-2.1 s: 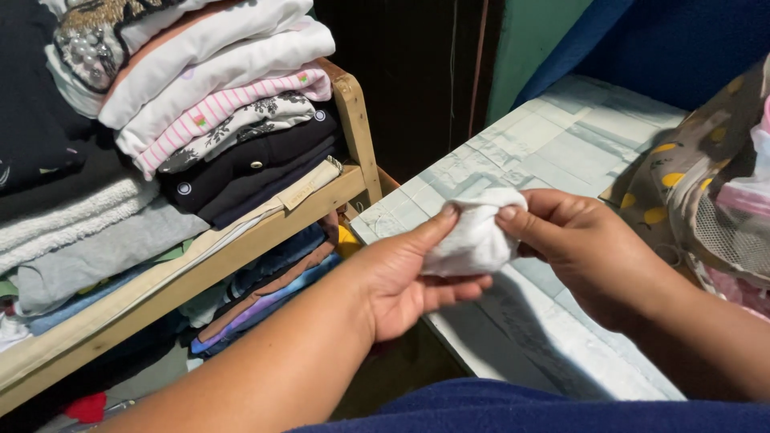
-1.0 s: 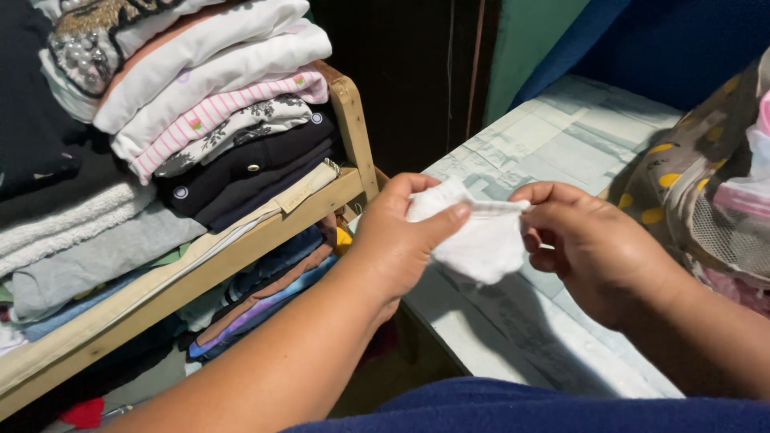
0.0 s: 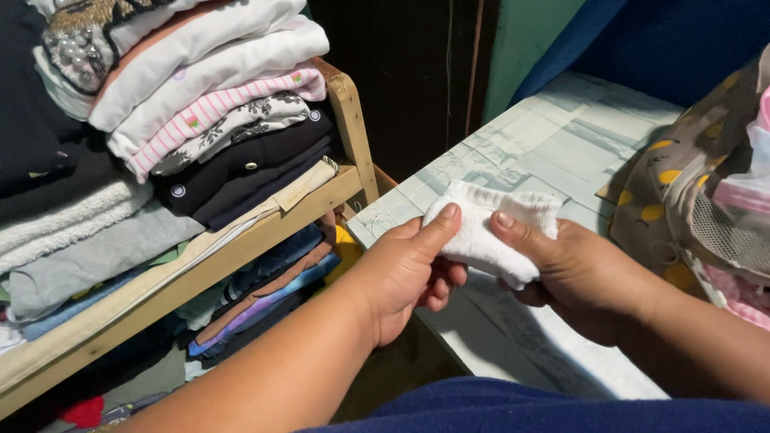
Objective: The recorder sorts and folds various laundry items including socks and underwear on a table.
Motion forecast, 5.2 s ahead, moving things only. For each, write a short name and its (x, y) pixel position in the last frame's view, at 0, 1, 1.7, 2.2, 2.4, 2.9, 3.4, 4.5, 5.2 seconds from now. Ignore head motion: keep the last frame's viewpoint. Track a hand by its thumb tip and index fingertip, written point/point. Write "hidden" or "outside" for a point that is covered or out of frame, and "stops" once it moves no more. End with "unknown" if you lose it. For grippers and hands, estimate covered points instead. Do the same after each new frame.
small white sock: (493, 232) (522, 233) (487, 208) (417, 195) (397, 199) (481, 210) outside stops
white briefs with lettered waistband: hidden hidden hidden hidden hidden hidden outside (710, 376) (623, 350)
left hand: (456, 208)/(465, 243) (491, 264)/(487, 202) (496, 310)/(493, 253) (474, 312)/(494, 227) (456, 312)/(481, 227) (487, 297)/(499, 217) (631, 285)/(614, 211) (637, 284)/(605, 264) (504, 275)/(493, 223)
right hand: (495, 209)/(476, 236) (697, 204)/(686, 213) outside (762, 241)/outside outside outside outside outside/(741, 346) outside/(719, 354)

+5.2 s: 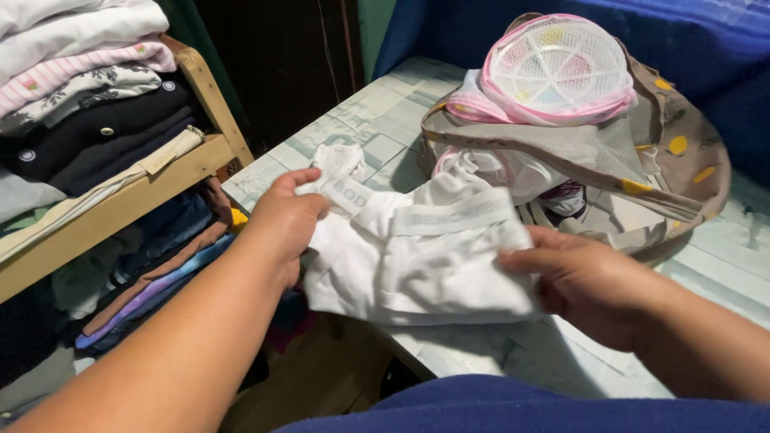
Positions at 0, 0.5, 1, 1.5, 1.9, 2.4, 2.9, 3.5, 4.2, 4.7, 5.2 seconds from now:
white briefs with lettered waistband: (421, 253) (405, 267) (424, 215) (474, 255) (483, 240) (486, 172) (451, 201) (440, 234) (449, 271) (474, 239) (483, 228)
left hand: (330, 211)/(325, 175) (359, 239)/(350, 204) (277, 203)/(286, 183) (449, 131)/(485, 137) (456, 232)/(449, 172) (349, 176)/(364, 186) (281, 151)/(309, 148) (276, 151)/(283, 137) (484, 182)/(461, 196) (432, 143)/(465, 218) (367, 93)/(445, 132)
right hand: (501, 251)/(482, 240) (457, 289)/(442, 222) (542, 178)/(532, 167) (468, 208)/(440, 196) (508, 159)/(474, 166) (633, 47)/(600, 63) (618, 72)/(596, 97) (600, 139)/(580, 146) (463, 197)/(428, 204) (504, 184)/(482, 186) (535, 143)/(507, 136)

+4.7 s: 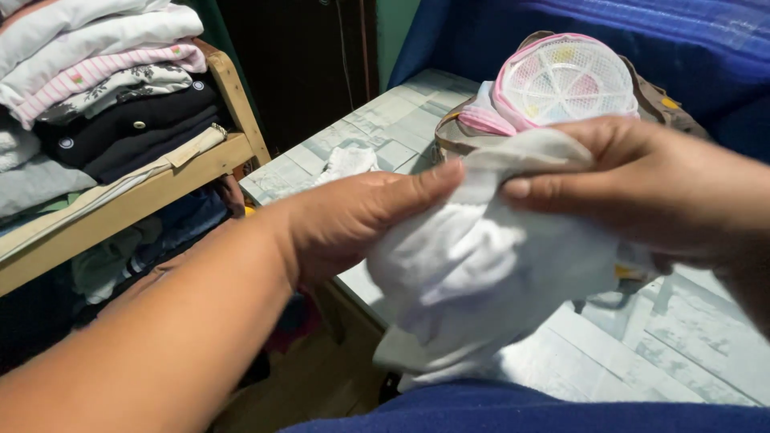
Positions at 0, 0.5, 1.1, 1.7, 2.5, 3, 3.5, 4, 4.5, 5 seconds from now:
white briefs with lettered waistband: (487, 253) (496, 242) (476, 97) (427, 287) (454, 273) (448, 267) (466, 35) (423, 236) (412, 232) (415, 231)
left hand: (452, 160)/(479, 232) (395, 114)/(464, 151) (309, 17)/(305, 18) (326, 272)/(312, 274) (441, 326)/(436, 227) (383, 273)/(388, 243) (370, 77)/outside (341, 253)/(375, 225) (436, 191)/(431, 154) (426, 174)/(442, 143)
right hand: (518, 202)/(496, 203) (548, 164)/(522, 156) (620, 79)/(583, 62) (537, 310)/(548, 296) (492, 260)/(469, 244) (513, 302)/(486, 272) (518, 89)/(531, 18) (492, 283)/(499, 256) (449, 280)/(430, 256) (459, 266)/(454, 259)

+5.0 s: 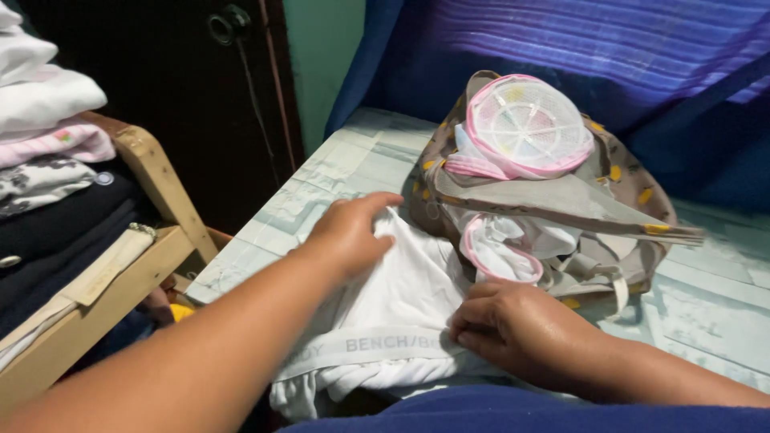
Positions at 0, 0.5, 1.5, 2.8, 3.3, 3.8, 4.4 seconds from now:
white briefs with lettered waistband: (397, 307) (409, 304) (413, 313) (414, 301) (416, 300) (431, 295) (438, 261)
left hand: (392, 236)/(402, 199) (416, 382)/(413, 332) (304, 313)/(340, 306) (421, 250)/(423, 214) (404, 282)/(410, 260) (447, 270)/(448, 234) (435, 229)/(406, 106)
right hand: (461, 343)/(451, 333) (438, 328)/(432, 318) (489, 315)/(475, 319) (458, 354)/(423, 323) (458, 308)/(441, 299) (469, 249)/(465, 215) (483, 183)/(446, 179)

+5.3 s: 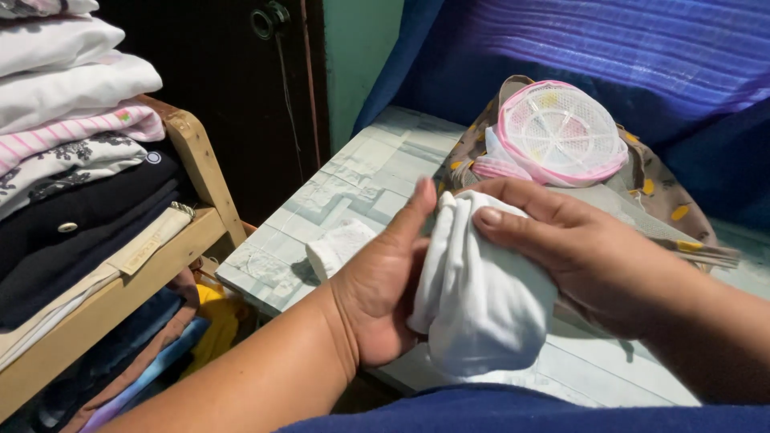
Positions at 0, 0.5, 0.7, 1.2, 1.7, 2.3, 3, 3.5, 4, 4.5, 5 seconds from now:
white briefs with lettered waistband: (481, 289) (465, 264) (468, 257) (477, 257) (470, 269) (432, 247) (447, 251) (468, 233) (498, 240) (505, 202) (473, 219)
left hand: (426, 183)/(502, 252) (446, 220)/(463, 220) (453, 220)/(466, 209) (468, 238)/(460, 216) (467, 251)/(458, 229) (380, 202)/(427, 195) (397, 181)/(413, 176) (441, 125)/(505, 168) (452, 163)/(443, 143) (496, 214)/(468, 171) (468, 215)/(447, 177)
right hand: (484, 210)/(444, 201) (459, 255)/(486, 227) (470, 237)/(488, 216) (483, 233)/(483, 213) (477, 263)/(478, 226) (445, 239)/(451, 213) (465, 240)/(452, 225) (490, 220)/(441, 220) (495, 218)/(454, 232) (511, 209)/(522, 179) (470, 228)/(468, 201)

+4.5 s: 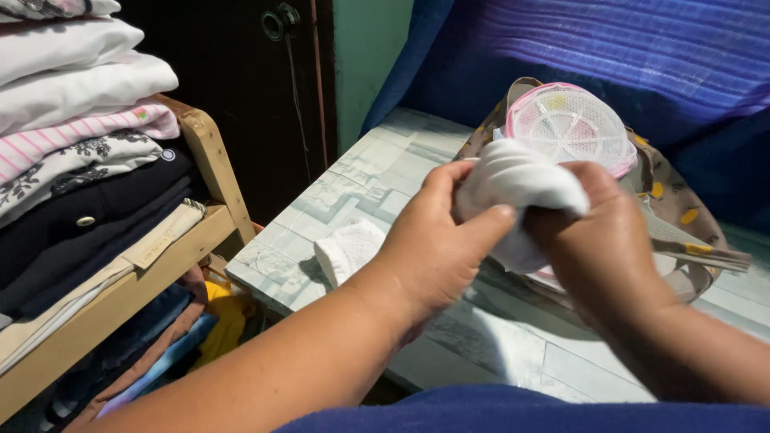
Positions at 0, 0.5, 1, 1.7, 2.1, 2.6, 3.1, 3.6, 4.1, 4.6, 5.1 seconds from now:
white briefs with lettered waistband: (517, 198) (485, 215) (471, 233) (453, 244) (459, 251) (504, 252) (489, 236) (482, 222) (505, 233) (461, 228) (465, 242)
left hand: (510, 210)/(481, 167) (481, 211)/(459, 174) (427, 182)/(466, 184) (399, 180)/(450, 183) (407, 166)/(469, 186) (486, 159)/(534, 214) (493, 213)/(459, 217) (442, 231)/(453, 206) (477, 235)/(483, 225) (423, 195)/(446, 199) (435, 196)/(450, 196)
right hand: (523, 207)/(534, 177) (482, 224)/(480, 198) (481, 241)/(471, 216) (499, 210)/(469, 219) (519, 206)/(450, 220) (535, 202)/(475, 220) (533, 185)/(505, 187) (468, 247)/(504, 161) (526, 201)/(493, 199) (483, 245)/(472, 217) (479, 251)/(451, 226)

